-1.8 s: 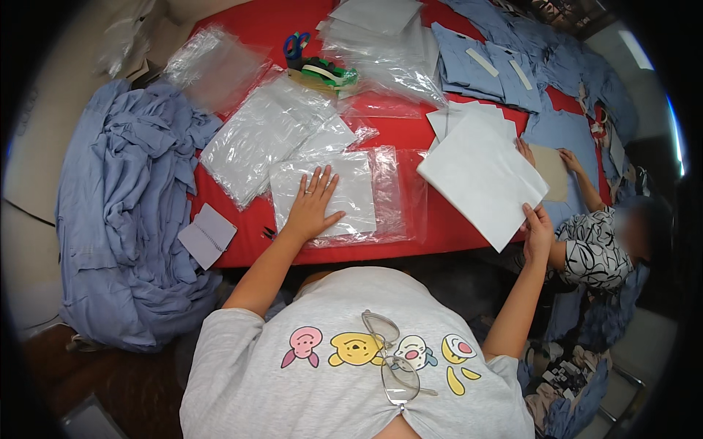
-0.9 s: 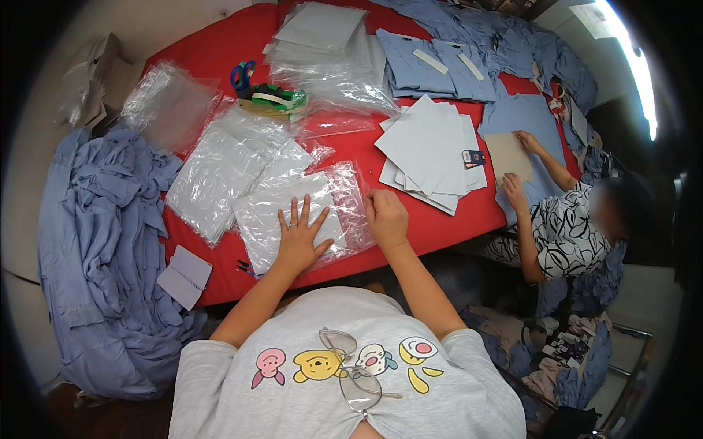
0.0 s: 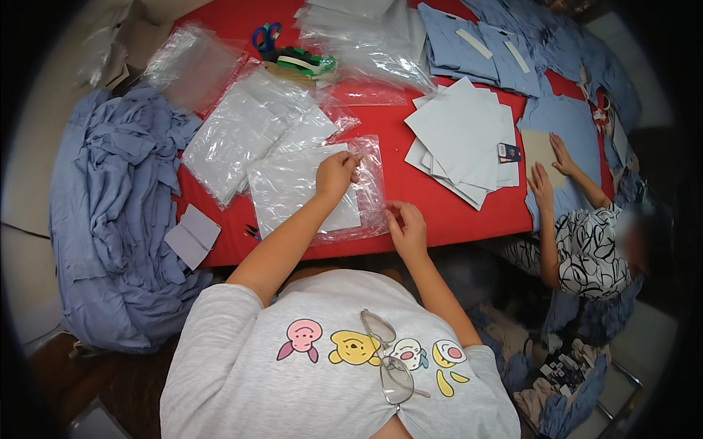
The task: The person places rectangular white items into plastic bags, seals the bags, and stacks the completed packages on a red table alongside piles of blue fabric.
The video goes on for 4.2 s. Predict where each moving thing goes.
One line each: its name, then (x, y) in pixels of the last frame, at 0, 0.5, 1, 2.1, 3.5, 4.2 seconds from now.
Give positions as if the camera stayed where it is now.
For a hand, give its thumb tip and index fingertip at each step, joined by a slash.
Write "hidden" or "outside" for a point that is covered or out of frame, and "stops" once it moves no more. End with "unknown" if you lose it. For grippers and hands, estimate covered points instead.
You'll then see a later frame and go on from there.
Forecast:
clear plastic bag: (321, 192) (295, 188) (208, 78) (193, 72) stops
white rectangular sheet: (302, 192) (302, 192) (302, 192) (316, 198) (328, 206) (343, 204)
clear plastic bag: (310, 192) (310, 192) (310, 192) (324, 196) (347, 206) (350, 204)
left hand: (360, 158)/(357, 166) (318, 170)/(311, 135) (175, 79)/(179, 76) (327, 214)/(327, 174) (335, 218)/(342, 180) (334, 220)/(340, 180)
right hand: (386, 216)/(388, 206) (341, 170)/(335, 164) (59, 273)/(35, 201) (368, 184)/(376, 183) (439, 201)/(436, 201) (390, 206)/(397, 208)

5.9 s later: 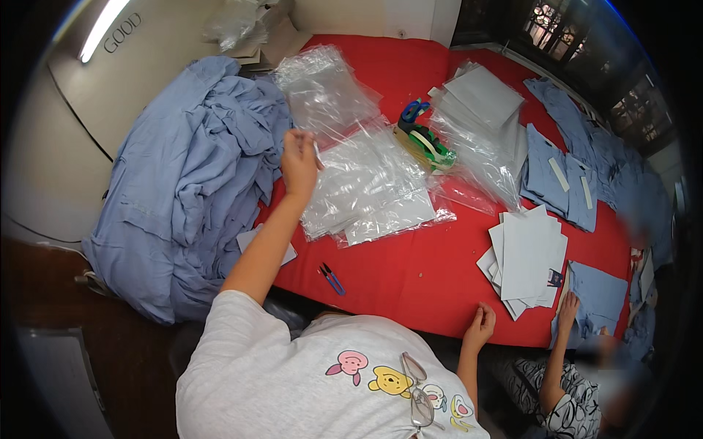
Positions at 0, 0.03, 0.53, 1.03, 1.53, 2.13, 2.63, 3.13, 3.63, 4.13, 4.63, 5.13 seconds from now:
clear plastic bag: (335, 119) (326, 102) (332, 106) (332, 103) (324, 98) stops
white rectangular sheet: (349, 189) (349, 189) (334, 179) (348, 196) (396, 272) (409, 291) (411, 293) (412, 293) (411, 293) (409, 293) (409, 291) (544, 293)
clear plastic bag: (354, 187) (354, 187) (339, 178) (353, 197) (400, 273) (413, 293) (414, 295) (422, 297) (418, 297) (418, 296) (415, 295) (427, 296)
left hand: (319, 142)/(318, 144) (295, 123)/(293, 127) (292, 97)/(283, 89) (320, 97)/(307, 84) (379, 191)/(375, 180) (410, 300)/(423, 265) stops
right hand: (480, 308)/(479, 304) (479, 307)/(478, 303) (385, 210)/(391, 199) (415, 215)/(415, 220) (450, 299)/(453, 296) (468, 300)/(466, 311) (454, 284)/(465, 285) (489, 298)/(491, 301) (461, 329)/(460, 320) (472, 294)/(468, 287) (438, 300)/(444, 292) (551, 330)/(554, 329)

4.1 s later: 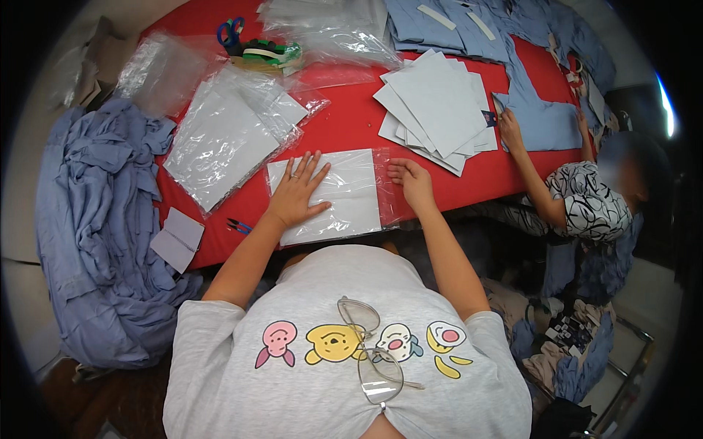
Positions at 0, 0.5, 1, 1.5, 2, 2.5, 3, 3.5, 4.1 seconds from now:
white rectangular sheet: (325, 196) (325, 196) (475, 130) (436, 105) stops
clear plastic bag: (335, 195) (331, 196) (345, 191) (331, 189) (322, 194) (325, 196) (169, 80) (176, 77) (164, 75)
white rectangular sheet: (221, 149) (221, 149) (221, 149) (221, 149) (221, 149) (221, 149) (221, 149) (224, 156) (269, 168)
clear plastic bag: (224, 145) (224, 145) (224, 145) (224, 145) (224, 145) (224, 145) (224, 145) (228, 152) (276, 167)
left hand: (329, 205)/(329, 163) (328, 204)/(325, 163) (324, 203)/(319, 162) (365, 210)/(372, 175) (368, 162)/(356, 133) (360, 163)/(360, 153) (123, 92)/(124, 95) (143, 58)/(126, 56) (195, 75)/(185, 63)
right hand: (398, 167)/(390, 163) (365, 190)/(368, 180) (508, 167)/(511, 166) (398, 199)/(403, 185) (363, 212)/(386, 175) (368, 214)/(386, 179) (321, 172)/(326, 143) (276, 125)/(282, 109) (345, 152)/(346, 141)

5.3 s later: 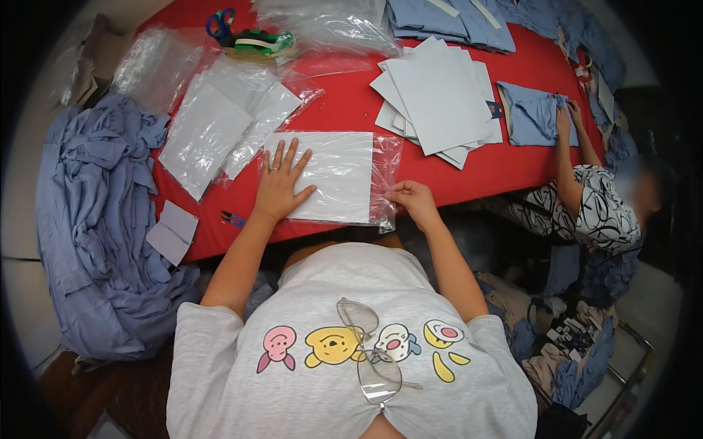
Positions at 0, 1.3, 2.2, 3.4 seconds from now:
white rectangular sheet: (320, 177) (320, 174) (320, 180) (440, 97)
right hand: (388, 195)/(389, 191) (391, 163)/(400, 164) (380, 169)/(371, 155) (402, 182)/(410, 179)

